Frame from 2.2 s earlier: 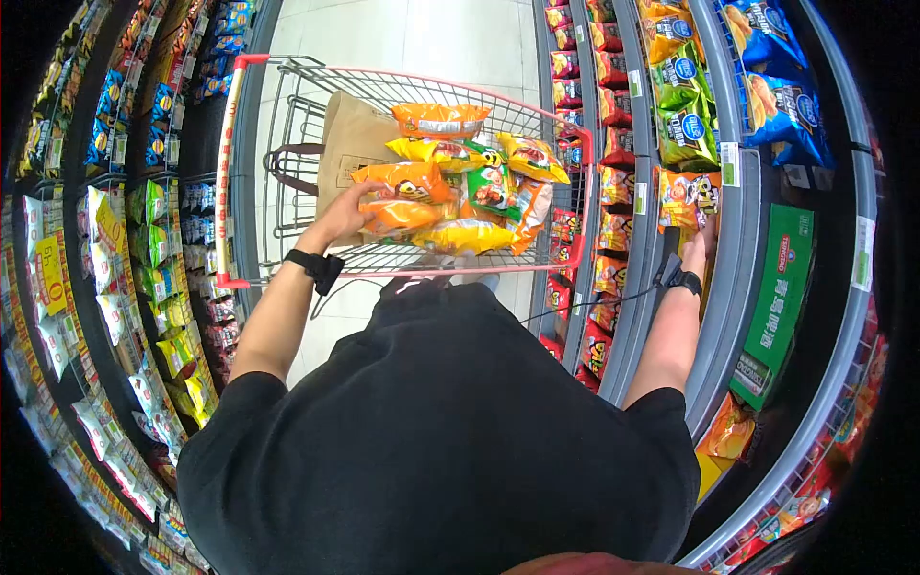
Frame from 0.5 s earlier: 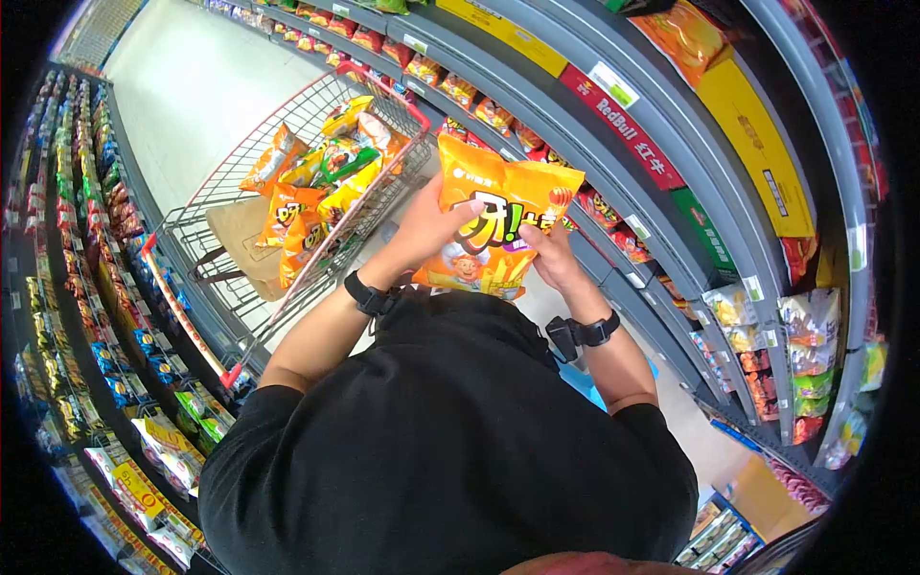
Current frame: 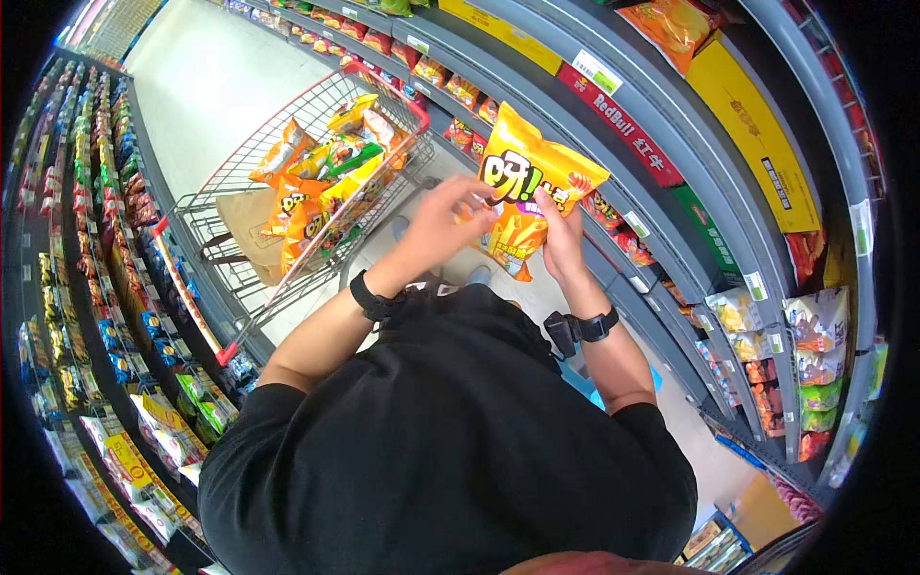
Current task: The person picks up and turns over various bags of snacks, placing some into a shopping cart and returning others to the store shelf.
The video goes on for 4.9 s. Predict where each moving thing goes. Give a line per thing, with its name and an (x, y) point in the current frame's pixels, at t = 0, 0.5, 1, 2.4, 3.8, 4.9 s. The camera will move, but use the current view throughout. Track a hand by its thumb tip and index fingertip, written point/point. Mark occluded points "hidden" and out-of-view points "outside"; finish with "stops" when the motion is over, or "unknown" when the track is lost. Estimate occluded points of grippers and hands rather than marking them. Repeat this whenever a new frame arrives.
orange potato snack bag: (529, 190) (480, 190) (485, 198) (377, 161) (359, 125) (359, 125)
yellow potato snack bag: (352, 181) (352, 181) (352, 181) hidden (342, 164) (569, 283)
left hand: (489, 228)/(492, 189) (474, 191)/(468, 170) (467, 171)/(489, 184) (325, 135)/(345, 155) (325, 189)/(321, 155) (573, 293)/(579, 252)
right hand: (541, 192)/(541, 175) (531, 200)/(530, 168) (523, 198)/(504, 192) (366, 116)/(377, 125) (449, 157)/(442, 159) (582, 310)/(591, 283)

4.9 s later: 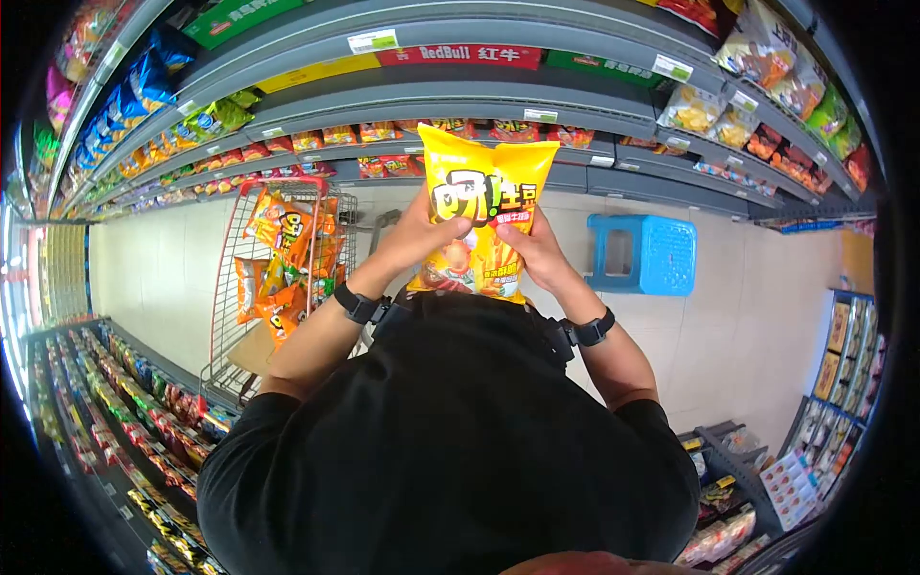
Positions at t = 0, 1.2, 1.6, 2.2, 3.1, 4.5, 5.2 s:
yellow potato snack bag: (480, 213) (374, 135) (297, 117) (317, 118) (628, 141) (685, 67) (668, 75)
left hand: (470, 220)/(460, 182) (385, 171)/(391, 152) (353, 149)/(356, 127) (370, 139)/(389, 137) (570, 151)/(562, 122) (653, 82)/(644, 81) (639, 89)/(632, 80)
right hand: (498, 226)/(499, 197) (427, 153)/(443, 147) (359, 173)/(383, 126) (405, 142)/(424, 140) (616, 167)/(616, 158) (673, 88)/(670, 80) (656, 99)/(652, 94)

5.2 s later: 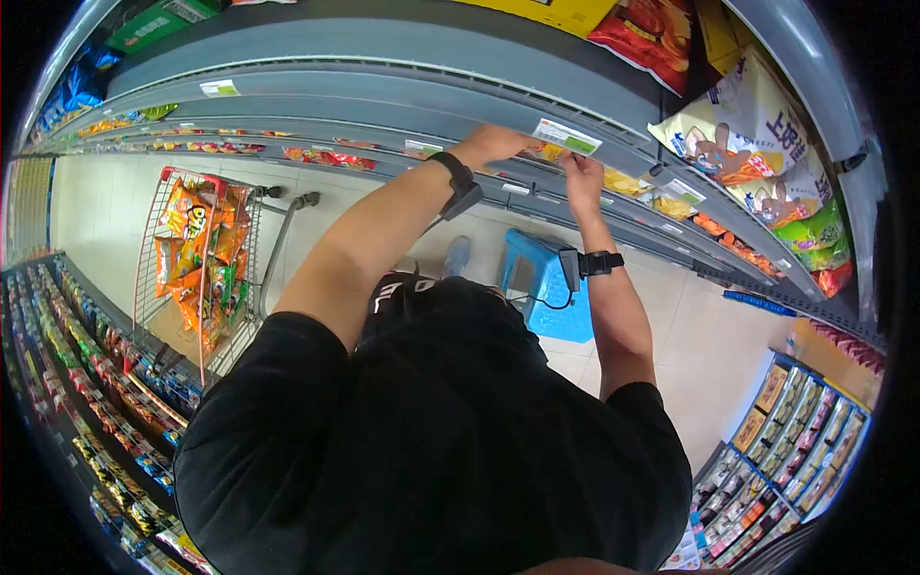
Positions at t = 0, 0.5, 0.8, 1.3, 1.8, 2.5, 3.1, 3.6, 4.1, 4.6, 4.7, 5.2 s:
orange potato snack bag: (188, 213) (188, 213) (188, 213) (188, 213) (188, 213) (183, 209) (144, 252) (183, 222) (203, 201) (221, 188) (217, 189) (201, 194)
yellow potato snack bag: (548, 151) (532, 142) (536, 138) (545, 134) (502, 137) stops
left hand: (539, 142)/(538, 126) (430, 144)/(432, 120) (229, 236)/(212, 224) (216, 287)/(207, 285) (202, 245)/(203, 248) (187, 246)/(190, 250) (125, 260)/(124, 256) (134, 229)/(124, 207) (168, 214)/(178, 191) (191, 223)/(188, 203) (187, 227)/(183, 205) (176, 216)/(184, 193)
right hand: (565, 153)/(565, 146) (558, 154)/(568, 144) (537, 135)/(570, 131) (535, 132)/(575, 147) (493, 155)/(499, 160) (356, 169)/(363, 168) (173, 246)/(154, 215) (183, 226)/(186, 197) (181, 197)/(194, 184) (201, 200)/(213, 180) (196, 200)/(208, 177) (198, 180)/(211, 151)

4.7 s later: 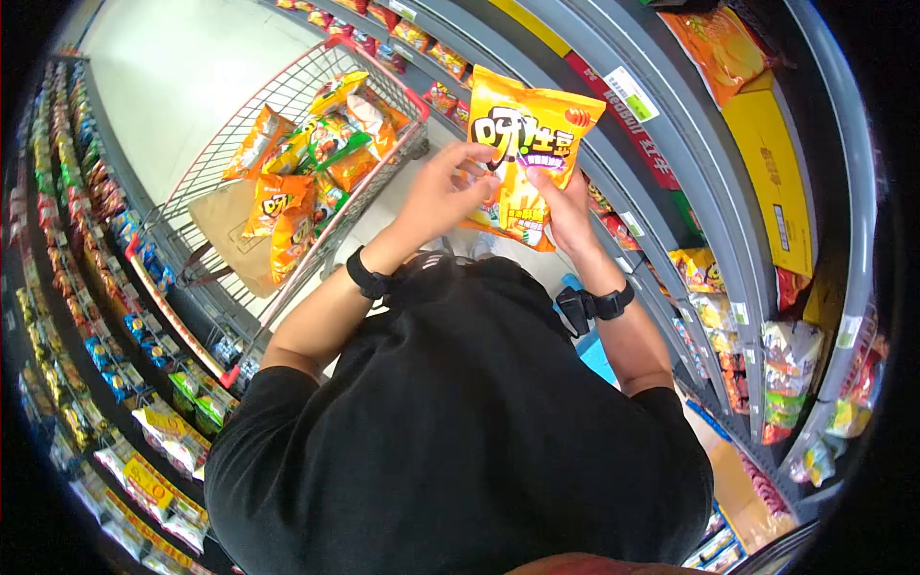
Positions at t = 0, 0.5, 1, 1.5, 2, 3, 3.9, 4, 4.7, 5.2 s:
orange potato snack bag: (525, 161) (526, 162) (546, 184) (553, 166) (469, 104) outside outside stops
left hand: (491, 187)/(489, 149) (530, 185)/(518, 146) (562, 193)/(550, 177) (549, 175)/(522, 147) (483, 99)/(460, 80) outside (309, 124)/(312, 131) (311, 129)/(312, 139) (326, 157)/(326, 175) (302, 132)/(309, 140)
right hand: (530, 171)/(539, 148) (588, 177)/(585, 141) (591, 178)/(569, 167) (587, 163)/(573, 151) (508, 129)/(511, 97) outside (446, 26)/(450, 28) (452, 36)/(455, 39) (473, 77)/(472, 80) (492, 138)/(487, 135)

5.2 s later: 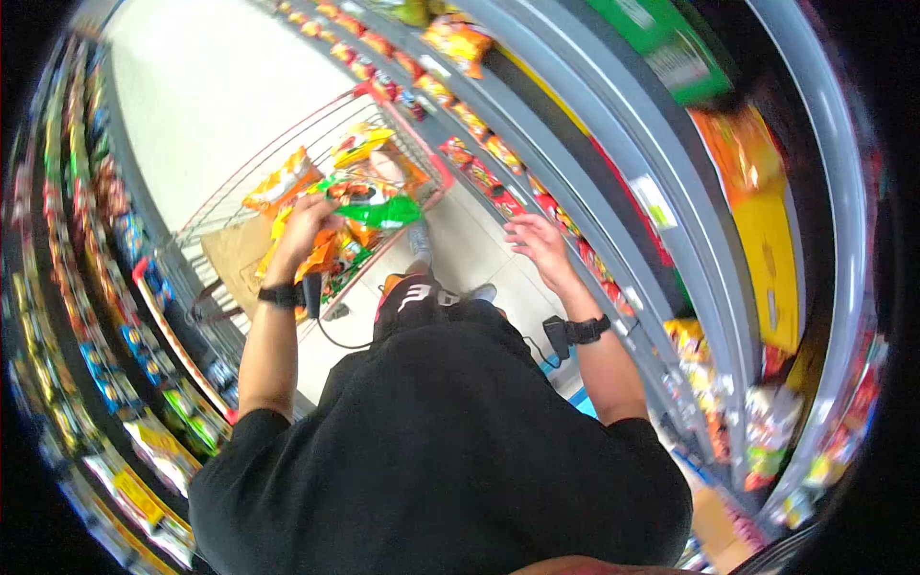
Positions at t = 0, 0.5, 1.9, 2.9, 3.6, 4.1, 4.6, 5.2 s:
green potato snack bag: (367, 204) (609, 321) (625, 348) (619, 346) (619, 342) (626, 329) (616, 320) (615, 330)
left hand: (333, 200)/(339, 209) (566, 377)/(574, 364) (646, 368)/(645, 328) (639, 366)/(635, 331) (644, 356)/(636, 325) (619, 363)/(633, 339) (625, 360)/(627, 313) (627, 372)/(623, 324)
right hand: (519, 228)/(513, 222) (640, 345)/(619, 321) (659, 381)/(655, 355) (653, 374)/(646, 350) (656, 372)/(649, 348) (653, 362)/(657, 337) (656, 374)/(681, 342) (649, 360)/(638, 337)

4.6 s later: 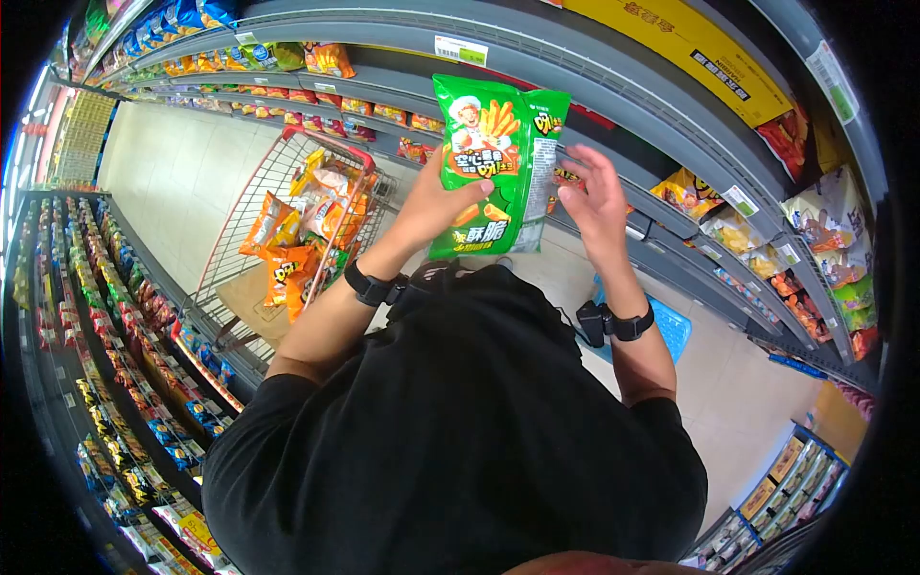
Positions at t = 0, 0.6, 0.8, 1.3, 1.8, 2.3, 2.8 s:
green potato snack bag: (496, 168) (520, 186) (517, 187) (475, 146) (279, 84) outside outside
left hand: (490, 185)/(475, 144) (508, 200)/(500, 166) (509, 200)/(506, 175) (410, 165)/(415, 149) (265, 100)/(268, 80) (207, 17)/(208, 7) outside
right hand: (560, 190)/(580, 144) (554, 185)/(540, 174) (551, 185)/(537, 175) (490, 172)/(509, 130) (316, 85)/(320, 22) (248, 8)/outside outside

